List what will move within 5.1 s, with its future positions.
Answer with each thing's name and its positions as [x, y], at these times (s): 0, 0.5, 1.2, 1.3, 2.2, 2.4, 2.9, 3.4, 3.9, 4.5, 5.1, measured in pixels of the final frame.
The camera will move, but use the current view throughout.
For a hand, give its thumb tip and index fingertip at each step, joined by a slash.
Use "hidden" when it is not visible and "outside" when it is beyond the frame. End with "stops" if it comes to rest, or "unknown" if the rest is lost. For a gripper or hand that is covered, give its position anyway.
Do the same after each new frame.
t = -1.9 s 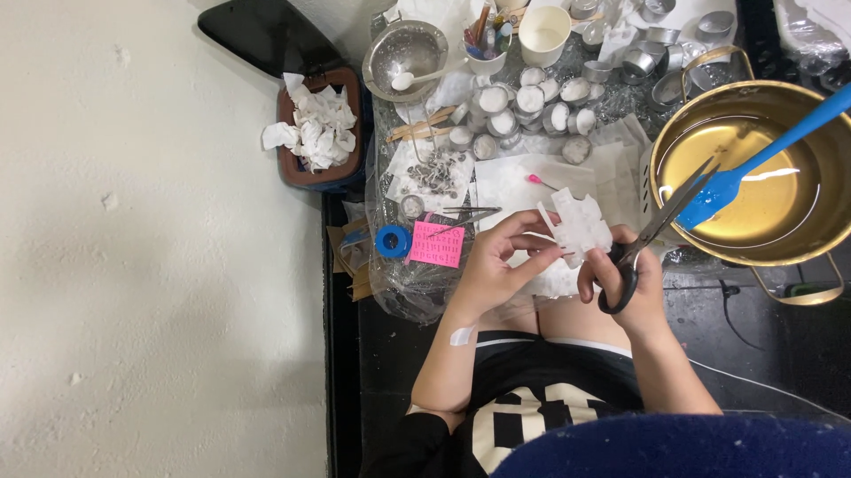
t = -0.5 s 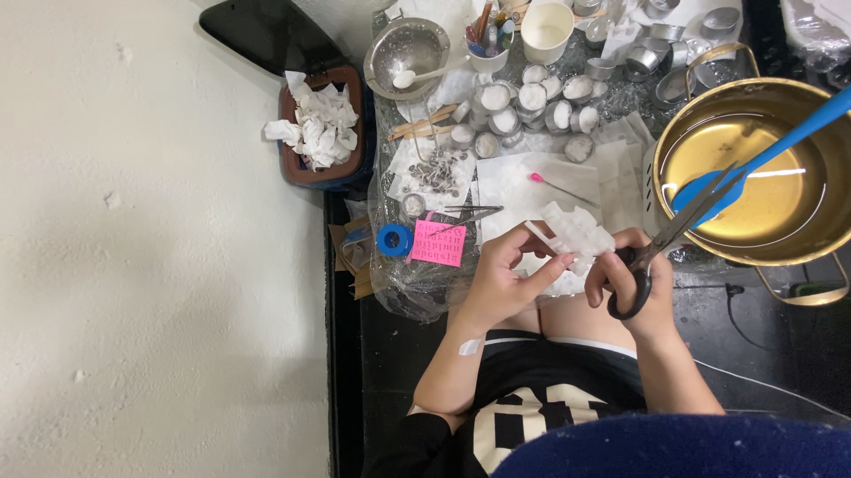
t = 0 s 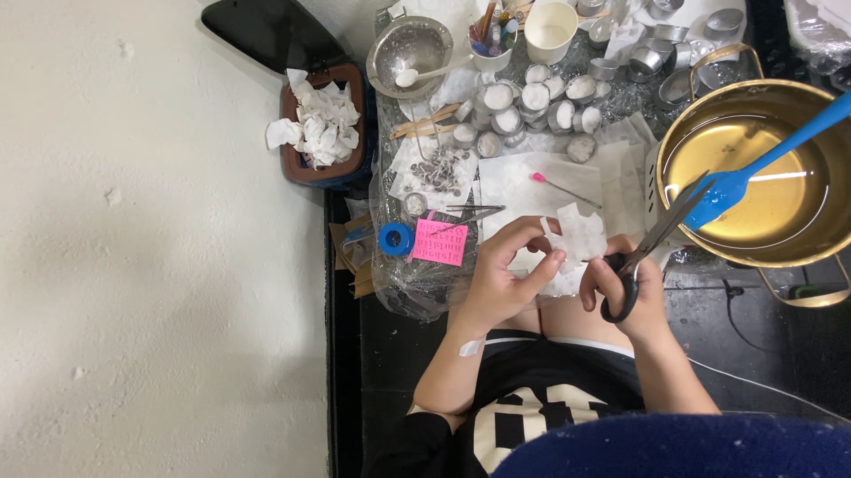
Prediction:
black-handled scissors: [642, 252] [634, 258] [590, 296] [592, 299] [595, 304] [596, 303] [605, 296] [705, 269] [747, 278] [746, 286] [753, 294]
jagged white wax sheet: [578, 234] [577, 236] [558, 250] [553, 249] [551, 256] [550, 256] [561, 238] [709, 177] [740, 151] [760, 157] [768, 159]
left hand: [563, 254]/[559, 231] [555, 250]/[558, 225] [546, 243]/[555, 228] [543, 243]/[550, 226] [547, 249]/[561, 229] [549, 249]/[563, 227] [580, 253]/[551, 192] [717, 203]/[713, 177] [729, 187]/[731, 144] [747, 193]/[758, 159] [755, 197]/[767, 160]
right hand: [596, 261]/[601, 262] [589, 272]/[594, 274] [583, 328]/[566, 320] [587, 335]/[575, 329] [595, 344]/[597, 339] [592, 343]/[600, 339] [585, 330]/[602, 329] [681, 293]/[665, 307] [773, 313]/[698, 308] [734, 320]/[711, 328] [773, 341]/[717, 336]

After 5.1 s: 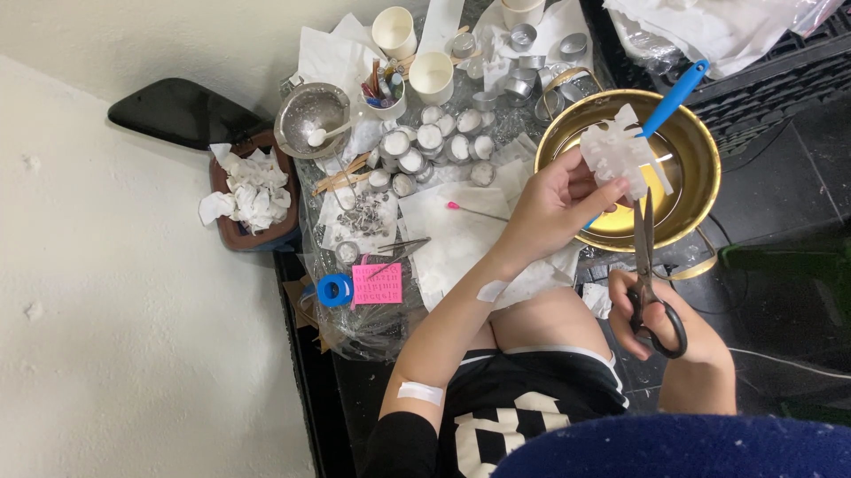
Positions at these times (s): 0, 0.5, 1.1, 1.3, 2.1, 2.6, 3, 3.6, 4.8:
black-handled scissors: [645, 271] [640, 268] [639, 269] [639, 273] [644, 274] [644, 272] [643, 270] [663, 265] [684, 272]
jagged white wax sheet: [620, 154] [617, 157] [629, 159] [632, 165] [656, 197] [671, 201] [672, 203] [697, 189] [676, 236]
left hand: [618, 188]/[621, 154] [613, 196]/[617, 159] [614, 192]/[618, 174] [611, 196]/[612, 188] [622, 210]/[635, 186] [640, 209]/[661, 186] [641, 213]/[653, 205] [670, 234]/[651, 158] [637, 223]/[657, 203]
right hand: [665, 311]/[631, 314] [644, 308]/[631, 314] [638, 311]/[640, 316] [636, 314]/[647, 317] [647, 321]/[658, 325] [646, 321]/[657, 323] [665, 324]/[653, 324] [658, 313]/[663, 314] [686, 318]/[699, 322]

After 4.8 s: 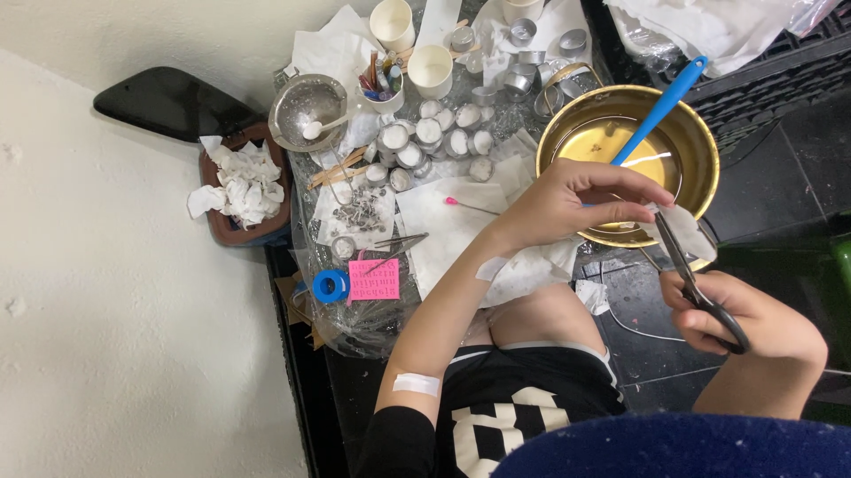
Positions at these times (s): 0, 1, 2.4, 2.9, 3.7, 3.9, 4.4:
black-handled scissors: [683, 270] [667, 260] [613, 273] [610, 272] [623, 265] [626, 261] [637, 267]
jagged white wax sheet: [681, 232] [619, 213] stops
left hand: [642, 219]/[663, 199] [635, 187]/[635, 178] [574, 207]/[577, 191] [581, 203]/[591, 192] [600, 199]/[618, 194] [607, 196]/[624, 188] [617, 200]/[625, 185]
right hand: [685, 315]/[697, 319] [662, 287]/[660, 300] [634, 314]/[598, 317] [633, 318]/[599, 320] [631, 314]/[615, 312] [627, 305]/[617, 305] [605, 296]/[626, 303]

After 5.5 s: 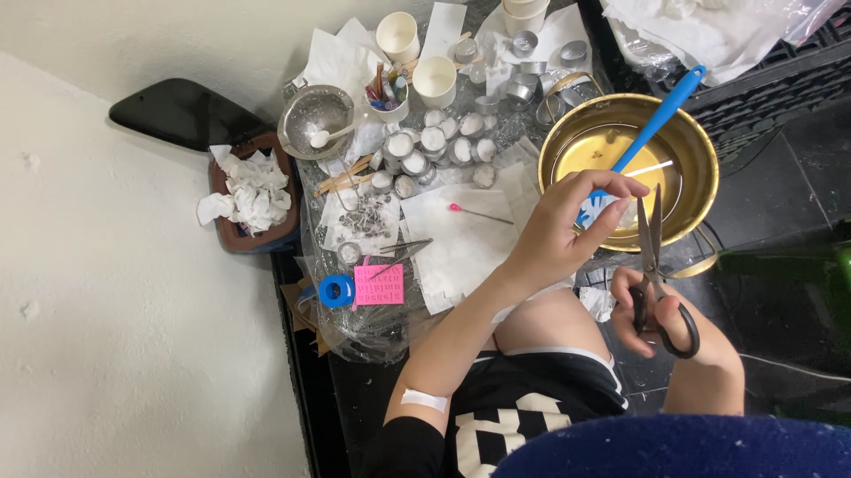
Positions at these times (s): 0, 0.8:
black-handled scissors: [652, 267] [676, 261]
left hand: [626, 202]/[621, 200] [567, 208]/[567, 194]
right hand: [684, 301]/[630, 308] [708, 297]/[645, 300]

